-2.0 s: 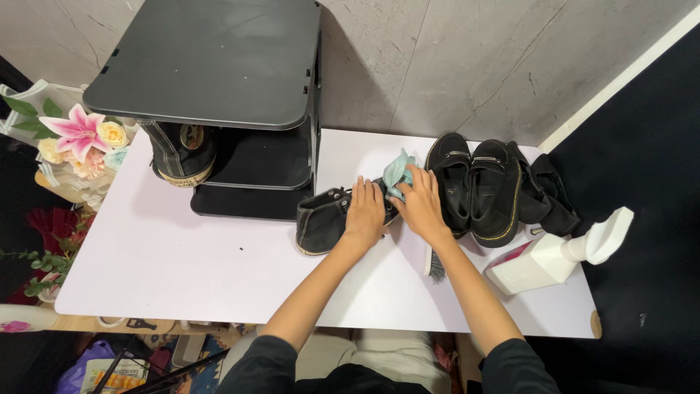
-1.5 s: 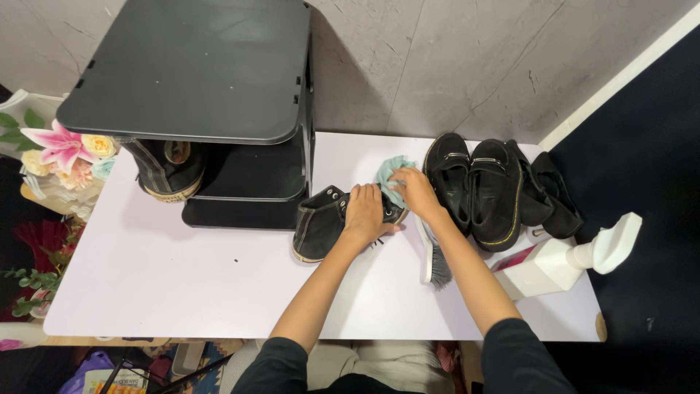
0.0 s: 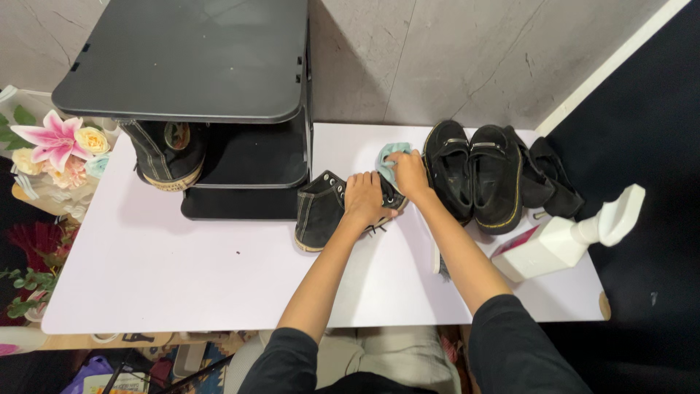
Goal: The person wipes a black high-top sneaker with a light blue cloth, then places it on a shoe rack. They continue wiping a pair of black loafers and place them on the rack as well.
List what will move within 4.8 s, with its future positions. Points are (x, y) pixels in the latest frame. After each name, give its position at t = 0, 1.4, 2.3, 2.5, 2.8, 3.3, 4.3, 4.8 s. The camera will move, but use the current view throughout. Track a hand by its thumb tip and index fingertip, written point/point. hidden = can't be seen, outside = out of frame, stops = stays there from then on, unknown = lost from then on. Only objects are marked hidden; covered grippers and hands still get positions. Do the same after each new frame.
black high-top sneaker: (343, 208) (350, 181) (360, 195) (368, 190) stops
light blue cloth: (392, 160) (394, 138) (389, 192) (398, 155) (398, 195) (392, 175) (396, 161) (393, 218)
left hand: (396, 216)/(372, 175) (386, 178)/(363, 143) (357, 182)/(349, 175) (360, 177)/(344, 167) stops
right hand: (396, 166)/(388, 160) (388, 155)/(390, 143) (382, 193)/(389, 182) (387, 160)/(388, 136) (395, 205)/(391, 187) (383, 184)/(383, 164) (389, 181)/(376, 157) (400, 227)/(387, 209)

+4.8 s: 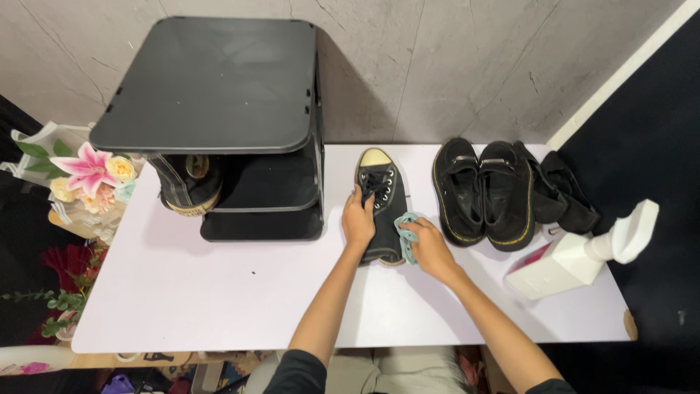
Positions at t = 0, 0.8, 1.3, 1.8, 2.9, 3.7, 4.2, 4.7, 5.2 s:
light blue cloth: (408, 233) (391, 218) (402, 211) (393, 171) (401, 220) (418, 225) (381, 235) (375, 238) (369, 238)
left hand: (372, 196)/(357, 185) (372, 194)/(356, 183) (374, 197)/(358, 186) (373, 196)/(357, 184) (377, 232)/(360, 229) (361, 225)/(361, 234) (359, 227)/(361, 231) stops
right hand: (416, 242)/(402, 225) (392, 234)/(387, 215) (401, 219)/(397, 201) (395, 178)/(387, 156) (409, 234)/(396, 220) (425, 246)/(409, 230) (405, 249)/(382, 226) (398, 250)/(372, 235) (388, 249)/(365, 238)

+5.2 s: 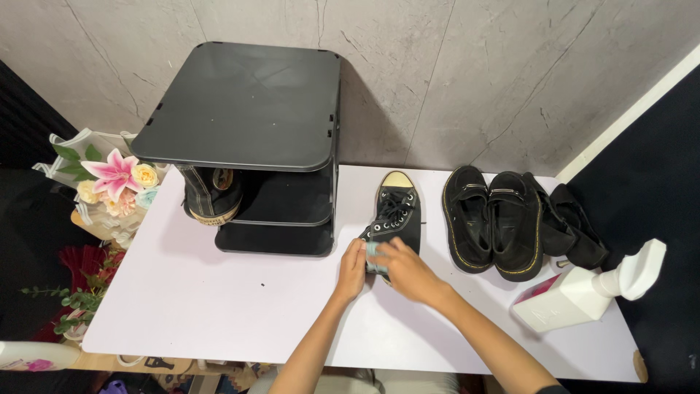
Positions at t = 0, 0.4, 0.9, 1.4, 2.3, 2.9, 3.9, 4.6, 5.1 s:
light blue cloth: (376, 257) (385, 223) (378, 227) (379, 250) (406, 244) (426, 235) (413, 251) (434, 266) (438, 285)
right hand: (394, 269)/(372, 256) (400, 239)/(381, 221) (393, 250)/(375, 223) (394, 269)/(376, 249) (423, 262)/(396, 242) (439, 258)/(417, 236) (426, 270)/(409, 244) (438, 267)/(427, 243) (427, 279)/(417, 273)

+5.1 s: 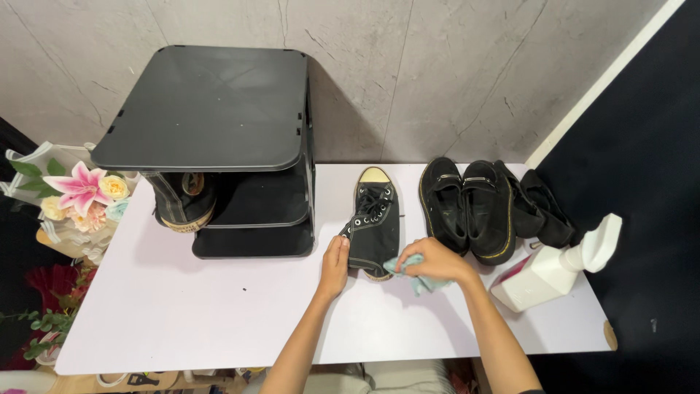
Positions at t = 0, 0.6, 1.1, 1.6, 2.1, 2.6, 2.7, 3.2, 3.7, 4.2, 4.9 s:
light blue cloth: (418, 273) (411, 245) (397, 235) (398, 233) (406, 280) (419, 245) (408, 247) (398, 221) (374, 243) (384, 210) (405, 207)
left hand: (344, 238)/(347, 246) (333, 236)/(345, 242) (334, 240)/(340, 249) (328, 246)/(326, 251) (383, 289)/(368, 236) (370, 271)/(353, 238) (366, 269)/(353, 238) (371, 273)/(355, 248) (374, 264)/(357, 238) (391, 271)/(370, 256) (397, 277)/(383, 254)
right hand: (408, 267)/(397, 262) (413, 247)/(401, 229) (400, 247)/(389, 227) (400, 238)/(389, 217) (401, 283)/(387, 267) (422, 250)/(422, 218) (409, 251)/(410, 221) (407, 234)/(396, 214) (389, 261)/(369, 240) (386, 229)/(382, 205) (407, 231)/(406, 202)

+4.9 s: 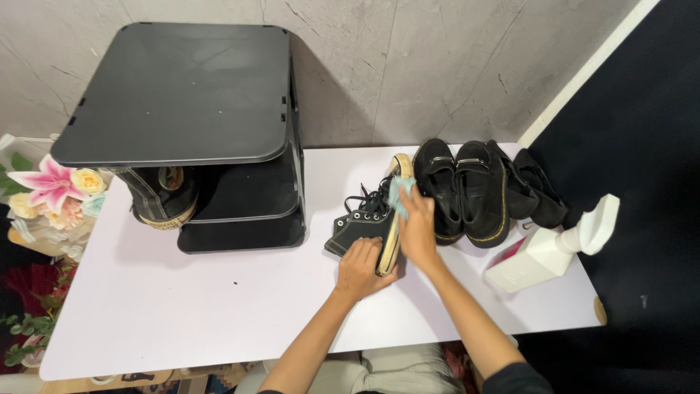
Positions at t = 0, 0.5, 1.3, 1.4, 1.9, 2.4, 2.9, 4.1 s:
black high-top sneaker: (377, 219) (372, 205) (360, 191) (361, 192) (362, 193) (363, 188) (363, 194) (361, 194)
light blue cloth: (400, 193) (412, 167) (391, 159) (391, 162) (379, 172) (410, 146) (393, 161) (394, 159)
left hand: (394, 264)/(379, 242) (369, 250)/(366, 221) (358, 225)/(350, 202) stops
right hand: (403, 217)/(401, 188) (413, 184)/(411, 158) (407, 179)/(389, 154) (405, 180)/(389, 153) (394, 187)/(374, 170) (412, 138)/(405, 131) (402, 179)/(389, 163) (404, 162)/(390, 151)

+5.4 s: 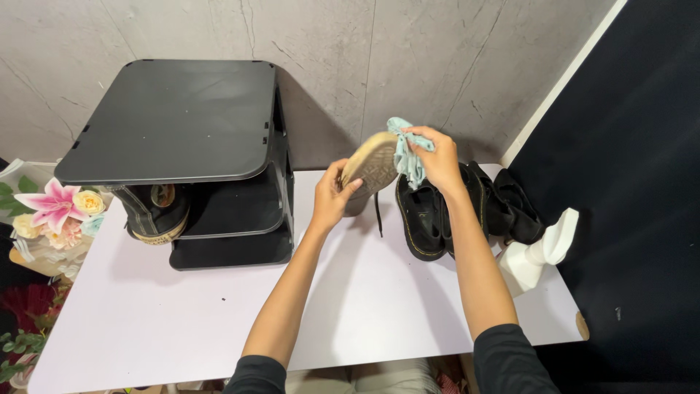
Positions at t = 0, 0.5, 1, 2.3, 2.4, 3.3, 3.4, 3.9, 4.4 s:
black high-top sneaker: (367, 171) (356, 183) (354, 185) (354, 191) (354, 188) (353, 200) (354, 198) (348, 206) (356, 195)
light blue cloth: (408, 152) (369, 157) (376, 185) (337, 212) (329, 217) (352, 212) (344, 210) (370, 177) (387, 172)
left hand: (361, 180)/(355, 162) (355, 146)/(352, 130) (355, 160)/(345, 149) (325, 231)/(316, 219) (323, 231)/(314, 219) (332, 225)/(323, 212) (338, 221)/(328, 206) (332, 214)/(328, 207) (360, 223)/(352, 205)
right hand: (408, 143)/(402, 132) (364, 155)/(368, 138) (377, 180)/(376, 172) (354, 230)/(333, 211) (346, 236)/(325, 221) (362, 222)/(347, 203) (355, 227)/(341, 208) (378, 184)/(368, 175) (393, 179)/(387, 168)

